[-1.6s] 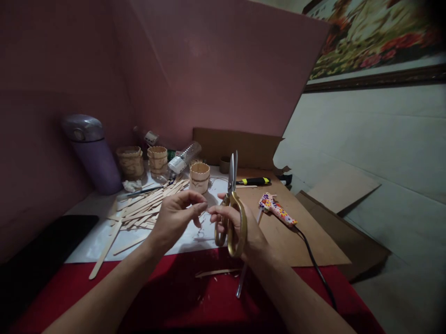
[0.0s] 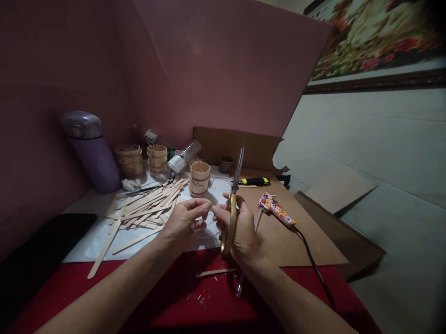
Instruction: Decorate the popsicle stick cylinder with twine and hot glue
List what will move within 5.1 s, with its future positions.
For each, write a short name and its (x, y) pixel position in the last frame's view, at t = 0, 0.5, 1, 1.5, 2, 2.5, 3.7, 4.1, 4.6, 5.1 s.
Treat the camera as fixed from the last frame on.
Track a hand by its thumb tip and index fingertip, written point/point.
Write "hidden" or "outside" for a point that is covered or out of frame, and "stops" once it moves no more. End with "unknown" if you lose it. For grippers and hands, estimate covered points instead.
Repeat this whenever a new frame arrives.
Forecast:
gold-handled scissors: (233, 197) (233, 196) (230, 196) (227, 197) (230, 196) (231, 195) (229, 197) (234, 196) (246, 195) (240, 194)
small cut piece of popsicle stick: (212, 206) (212, 209) (211, 211) (210, 211) (210, 208) (211, 210) (210, 210) (208, 206) (201, 212) (202, 198)
left hand: (215, 204)/(211, 208) (217, 208)/(210, 212) (216, 208)/(207, 204) (218, 212)/(207, 204) (213, 205)/(207, 208) (215, 209)/(209, 218) (215, 213)/(211, 206) (207, 208)/(203, 204) (199, 208)/(200, 212) (202, 202)/(198, 207)
right hand: (213, 206)/(226, 195) (215, 206)/(225, 194) (212, 208)/(222, 195) (210, 209)/(219, 195) (213, 208)/(222, 195) (213, 207)/(224, 194) (213, 207)/(222, 196) (218, 204)/(227, 194) (230, 196)/(239, 190) (231, 191)/(231, 193)

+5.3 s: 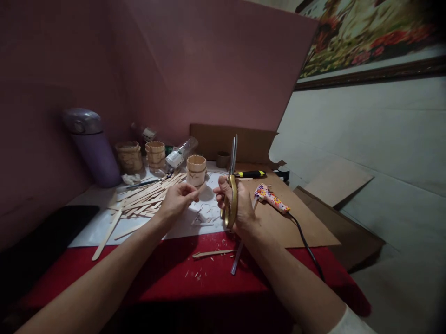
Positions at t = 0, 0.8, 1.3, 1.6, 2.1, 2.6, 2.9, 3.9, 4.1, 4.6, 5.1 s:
gold-handled scissors: (231, 178) (235, 180) (225, 182) (223, 182) (217, 185) (202, 194) (200, 195) (197, 196) (199, 198) (199, 196) (215, 188)
small cut piece of popsicle stick: (201, 188) (207, 205) (207, 195) (207, 197) (199, 184) (188, 176) (186, 177) (182, 178) (182, 179) (186, 182) (201, 189)
left hand: (202, 193)/(198, 197) (209, 207)/(206, 210) (209, 202)/(204, 196) (210, 200)/(206, 198) (202, 186)/(198, 189) (190, 177)/(187, 180) (189, 177)/(185, 181) (185, 179)/(181, 183) (185, 180)/(180, 184) (188, 180)/(182, 185) (198, 190)/(193, 189)
right hand: (221, 177)/(224, 179) (221, 181)/(228, 180) (212, 192)/(218, 183) (209, 194)/(216, 183) (206, 185)/(208, 187) (197, 198)/(193, 201) (199, 198)/(193, 201) (194, 200)/(191, 203) (193, 200)/(193, 207) (190, 203)/(196, 206) (201, 198)/(206, 190)

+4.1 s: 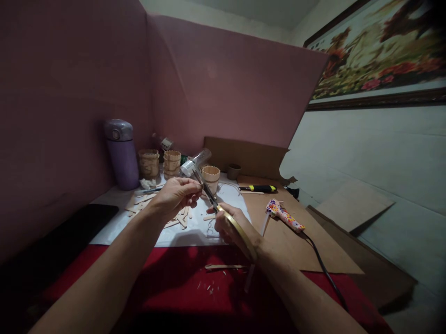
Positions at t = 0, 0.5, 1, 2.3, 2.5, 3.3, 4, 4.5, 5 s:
gold-handled scissors: (217, 206) (218, 205) (235, 198) (219, 206) (219, 207) (219, 210) (219, 210) (221, 210) (234, 201)
small cut piece of popsicle stick: (202, 186) (205, 189) (219, 197) (202, 181) (202, 181) (202, 184) (202, 184) (204, 185) (206, 187)
left hand: (205, 187)/(200, 191) (207, 188)/(202, 192) (216, 198)/(211, 197) (205, 182)/(202, 183) (204, 182)/(202, 183) (204, 185)/(202, 187) stops
right hand: (213, 207)/(209, 215) (210, 209)/(212, 214) (219, 206)/(222, 199) (216, 207)/(209, 214) (213, 208)/(208, 214) (205, 217)/(212, 222) (204, 218)/(210, 217) (202, 217)/(214, 219) (220, 199)/(223, 209)

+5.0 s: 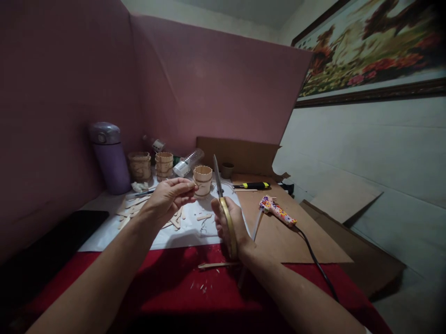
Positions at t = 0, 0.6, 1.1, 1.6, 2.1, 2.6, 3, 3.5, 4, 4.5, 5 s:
gold-handled scissors: (222, 199) (227, 198) (223, 198) (220, 201) (214, 218) stops
popsicle stick cylinder with twine bands: (203, 181) (203, 181) (203, 181) (203, 181) (203, 181) (203, 181) (203, 181) (203, 181) (202, 178) (208, 188) (209, 190)
small cut piece of popsicle stick: (197, 186) (198, 186) (192, 188) (189, 185) (194, 192) (197, 191) (224, 185) (225, 187) (221, 187) (216, 188) (214, 191)
left hand: (196, 185)/(193, 185) (196, 187)/(197, 183) (196, 187)/(192, 185) (196, 187)/(190, 188) (196, 187)/(194, 189) (197, 186)/(195, 190) (191, 190)/(189, 188) (196, 181)/(191, 169) (206, 184)/(193, 168) (207, 182)/(211, 184) (215, 192)/(210, 186)
right hand: (210, 199)/(215, 208) (214, 195)/(218, 204) (219, 207)/(227, 197) (221, 207)/(224, 199) (201, 195)/(201, 198) (201, 193)/(205, 199) (224, 185)/(221, 184) (225, 185)/(222, 186) (222, 185)/(220, 188) (217, 187)/(216, 188) (216, 189)/(216, 191)

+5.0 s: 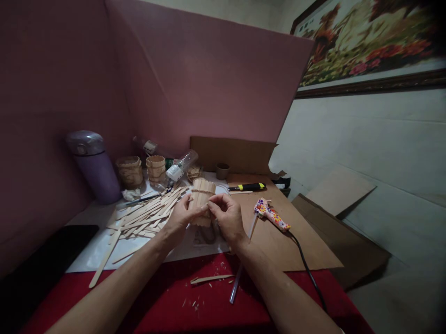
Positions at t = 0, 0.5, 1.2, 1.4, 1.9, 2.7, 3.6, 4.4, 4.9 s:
popsicle stick cylinder with twine bands: (201, 202) (201, 203) (201, 203) (201, 203) (200, 202) (181, 190) (191, 197) (196, 190) (196, 190)
left hand: (208, 205)/(204, 196) (204, 204)/(204, 199) (202, 204)/(203, 201) (206, 205)/(203, 197) (204, 203)/(204, 198) (188, 189)/(182, 188) (192, 193)/(188, 191) (196, 201)/(194, 187) (197, 202)/(196, 187)
right hand: (208, 202)/(209, 203) (210, 200)/(208, 200) (208, 201)/(209, 204) (208, 202)/(209, 204) (208, 201)/(208, 202) (212, 199)/(213, 203) (202, 208)/(201, 205) (196, 210)/(204, 192) (196, 210)/(204, 191)

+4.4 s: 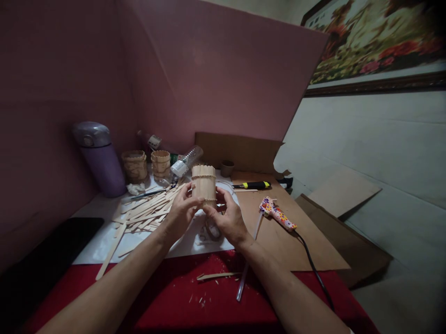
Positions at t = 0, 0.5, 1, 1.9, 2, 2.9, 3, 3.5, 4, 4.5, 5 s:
left hand: (204, 197)/(201, 182) (204, 198)/(203, 183) (203, 198)/(206, 183) (206, 193)/(206, 182) (205, 192)/(206, 182) (204, 195)/(209, 182) (205, 197)/(210, 182) (207, 197)/(212, 192) (204, 192)/(214, 189) (205, 193)/(208, 183) (206, 193)/(203, 182)
right hand: (203, 206)/(211, 188) (203, 206)/(211, 187) (203, 206)/(212, 187) (213, 206)/(210, 195) (214, 206)/(211, 194) (212, 209)/(216, 192) (212, 209)/(216, 193) (211, 208)/(214, 194) (217, 202)/(218, 191) (218, 205)/(214, 193) (222, 205)/(214, 191)

